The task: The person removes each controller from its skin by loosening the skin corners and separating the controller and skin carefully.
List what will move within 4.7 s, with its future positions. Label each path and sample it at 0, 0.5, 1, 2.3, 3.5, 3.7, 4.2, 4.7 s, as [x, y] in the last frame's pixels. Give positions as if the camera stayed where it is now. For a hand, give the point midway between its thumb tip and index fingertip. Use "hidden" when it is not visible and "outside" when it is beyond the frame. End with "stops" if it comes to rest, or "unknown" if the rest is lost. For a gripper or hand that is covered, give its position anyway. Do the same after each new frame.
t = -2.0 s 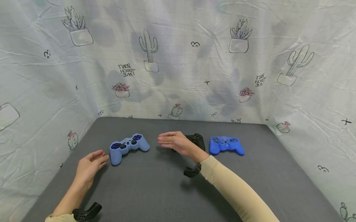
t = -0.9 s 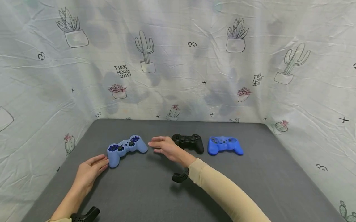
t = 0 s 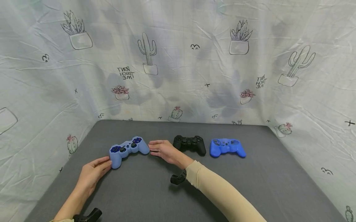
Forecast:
dark blue game controller in a light blue silicone skin: [128, 147] [129, 149] [129, 150] [166, 159] [192, 166] stops
left hand: [108, 161] [108, 162] [109, 163] [145, 167] [173, 166] stops
right hand: [147, 146] [147, 149] [146, 151] [182, 162] [206, 169] stops

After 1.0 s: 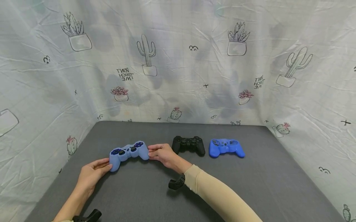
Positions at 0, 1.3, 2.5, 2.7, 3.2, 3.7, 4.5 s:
dark blue game controller in a light blue silicone skin: [128, 151] [166, 160] [191, 167] [191, 167] [191, 168] [192, 169] [192, 173]
left hand: [108, 164] [145, 167] [172, 167] [171, 166] [171, 167] [172, 167] [177, 169]
right hand: [145, 152] [181, 162] [206, 170] [205, 169] [206, 169] [206, 170] [203, 171]

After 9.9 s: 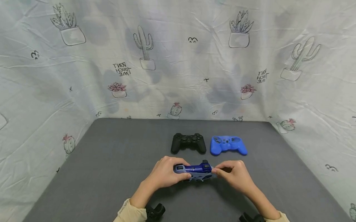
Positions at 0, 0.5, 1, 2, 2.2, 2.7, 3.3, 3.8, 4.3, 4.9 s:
left hand: [189, 174] [189, 173] [189, 169] [189, 165] stops
right hand: [212, 173] [210, 165] [201, 163] [198, 166] stops

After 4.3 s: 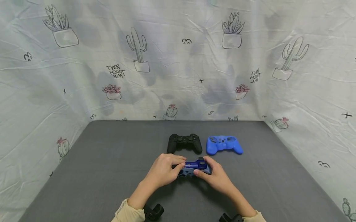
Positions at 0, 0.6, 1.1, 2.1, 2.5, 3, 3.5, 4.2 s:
left hand: [185, 164] [185, 164] [184, 163] [170, 157] [165, 157] [167, 164] [168, 165] [173, 166]

